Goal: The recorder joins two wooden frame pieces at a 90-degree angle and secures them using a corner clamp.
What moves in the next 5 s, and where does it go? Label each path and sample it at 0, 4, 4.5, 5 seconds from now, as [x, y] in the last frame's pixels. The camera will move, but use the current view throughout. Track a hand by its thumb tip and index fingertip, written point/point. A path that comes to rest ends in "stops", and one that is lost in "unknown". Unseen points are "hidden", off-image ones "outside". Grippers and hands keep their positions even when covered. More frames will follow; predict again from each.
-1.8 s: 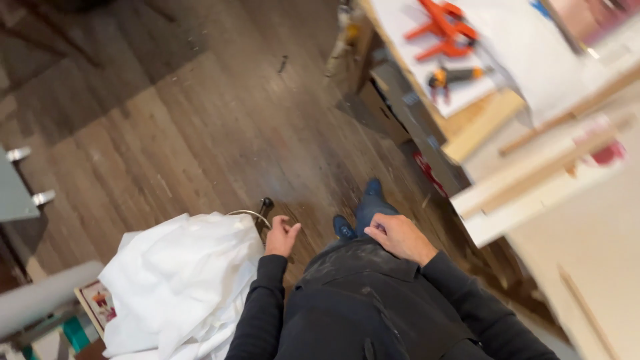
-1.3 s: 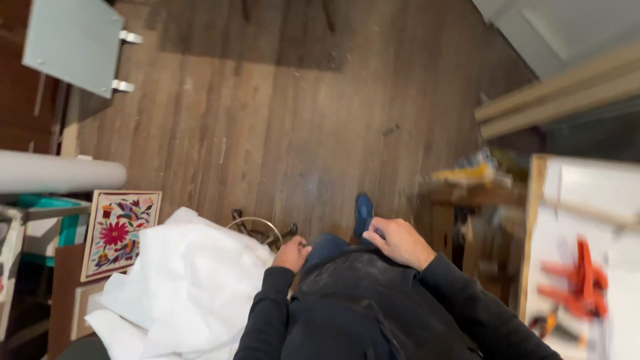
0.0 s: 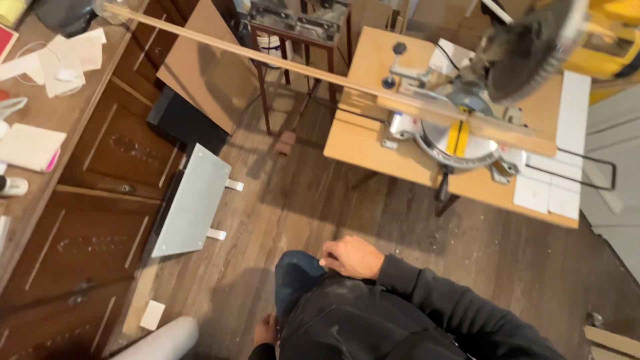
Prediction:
gray metal corner clamp: hidden [489, 59] [538, 92] [575, 236]
paint-speckled trapezoid wood block: hidden [510, 44] [570, 83] [604, 236]
short thick pale wood piece: hidden outside [599, 27] outside
right hand: [323, 262]/[330, 257] [459, 18]/[473, 32] [545, 41]/[540, 61] [590, 191]/[585, 210]

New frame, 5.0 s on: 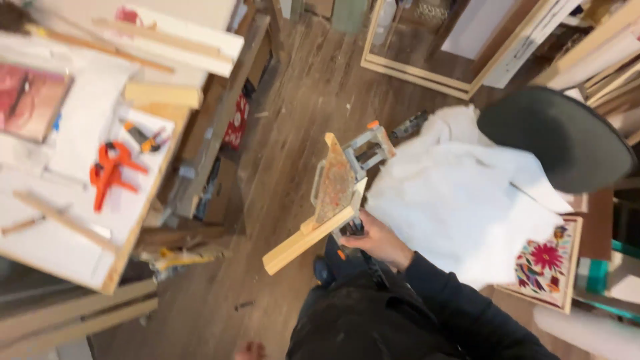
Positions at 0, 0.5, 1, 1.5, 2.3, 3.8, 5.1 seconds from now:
gray metal corner clamp: [357, 180] [344, 12] outside outside outside outside outside
paint-speckled trapezoid wood block: [334, 182] [322, 7] outside outside outside stops
short thick pale wood piece: [312, 235] [310, 41] outside outside outside stops
right hand: [342, 239]/[341, 209] [344, 63]/[347, 65] outside outside outside outside outside

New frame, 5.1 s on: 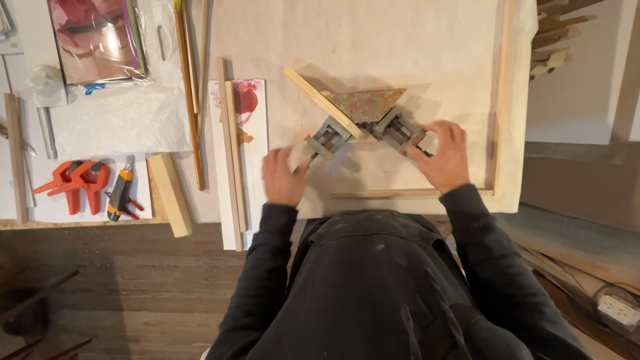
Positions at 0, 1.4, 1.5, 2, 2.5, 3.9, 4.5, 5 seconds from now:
gray metal corner clamp: [368, 130] [365, 104] [365, 104] [365, 104] [360, 95] [347, 90] [356, 89] [365, 94]
paint-speckled trapezoid wood block: [366, 104] [370, 26] [373, 12] stops
short thick pale wood piece: [323, 103] [316, 82] [319, 83] [254, 15] outside stops
long thin wooden frame strip: [503, 98] [503, 98] [503, 98] [503, 98] [487, 105] [388, 59] stops
shorter thin wooden frame strip: [410, 194] [410, 194] [410, 194] [410, 194] [410, 194] [410, 194] [423, 192] [434, 200]
left hand: [308, 160]/[291, 151] [325, 115]/[314, 84] [310, 99]/[321, 74] [250, 17]/[258, 14] [315, 116]/[314, 95] [315, 138]/[312, 111] [321, 111]/[317, 69] [363, 86]/[359, 65]
right hand: [410, 150]/[428, 129] [379, 63]/[385, 11] [385, 70]/[401, 18] [455, 164]/[472, 150] [489, 147]/[500, 141] [376, 87]/[394, 82] [437, 196]/[436, 193] [440, 209]/[440, 203]

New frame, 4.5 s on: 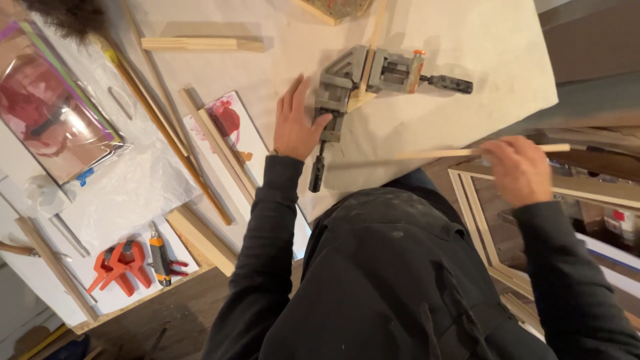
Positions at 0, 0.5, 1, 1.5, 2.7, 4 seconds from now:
gray metal corner clamp: [355, 76] [365, 73] [386, 62] [393, 52] [407, 81] [400, 77]
shorter thin wooden frame strip: [470, 152] [487, 158] [464, 119] [414, 112] [322, 65] [322, 65]
left hand: [330, 117]/[308, 77] [360, 69]/[348, 48] [384, 50]/[365, 48] [394, 63]/[370, 50] [405, 142]/[430, 135] [415, 21]/[394, 16]
right hand: [487, 151]/[485, 147] [497, 164]/[494, 157] [475, 123]/[462, 113] [432, 111]/[413, 102] [404, 188]/[401, 187] [513, 46]/[520, 19]

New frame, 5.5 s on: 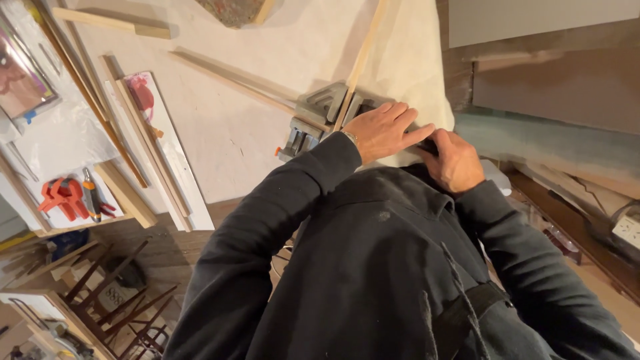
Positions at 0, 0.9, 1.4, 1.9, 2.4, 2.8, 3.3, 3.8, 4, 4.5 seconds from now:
gray metal corner clamp: [332, 110] [328, 110] [330, 109] [354, 115] stops
long thin wooden frame strip: [365, 52] [365, 52] [365, 52] [365, 52] [361, 67] [359, 69] [351, 76] [346, 82] [345, 83] [331, 87]
left hand: [400, 129]/[432, 118] [390, 132]/[402, 104] [385, 134]/[397, 90] [337, 125]/[335, 91] [334, 146]/[345, 101] [337, 140]/[346, 102] [343, 137]/[347, 97] [346, 132]/[344, 85] [344, 132]/[343, 90] [342, 130]/[350, 86]
right hand: [419, 152]/[430, 138] [422, 145]/[434, 132] [420, 148]/[431, 135] [421, 145]/[430, 130] [421, 145]/[429, 127] [420, 145]/[425, 128] [435, 125]/[437, 108] [431, 116]/[443, 130] [424, 117]/[438, 130] [423, 119]/[436, 123]

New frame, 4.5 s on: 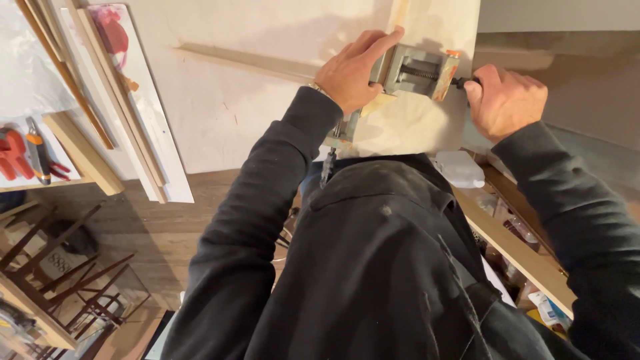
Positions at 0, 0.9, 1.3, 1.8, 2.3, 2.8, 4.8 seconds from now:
gray metal corner clamp: [390, 75] [393, 72] [403, 70] [374, 80] [369, 72] [370, 78] [353, 83]
shorter thin wooden frame strip: [268, 65] [268, 65] [308, 73] [308, 77] [304, 70] [293, 74] [324, 44]
left hand: [375, 87]/[400, 30] [378, 82]/[401, 25] [352, 75]/[348, 53] [330, 88]/[326, 88] [325, 82]/[324, 82] [322, 88]/[326, 75] unknown
right hand: [470, 83]/[481, 88] [481, 75]/[486, 80] [502, 88]/[510, 84] [354, 162]/[341, 181] [349, 154]/[338, 159] [349, 162]/[340, 163] [447, 79]/[457, 62]

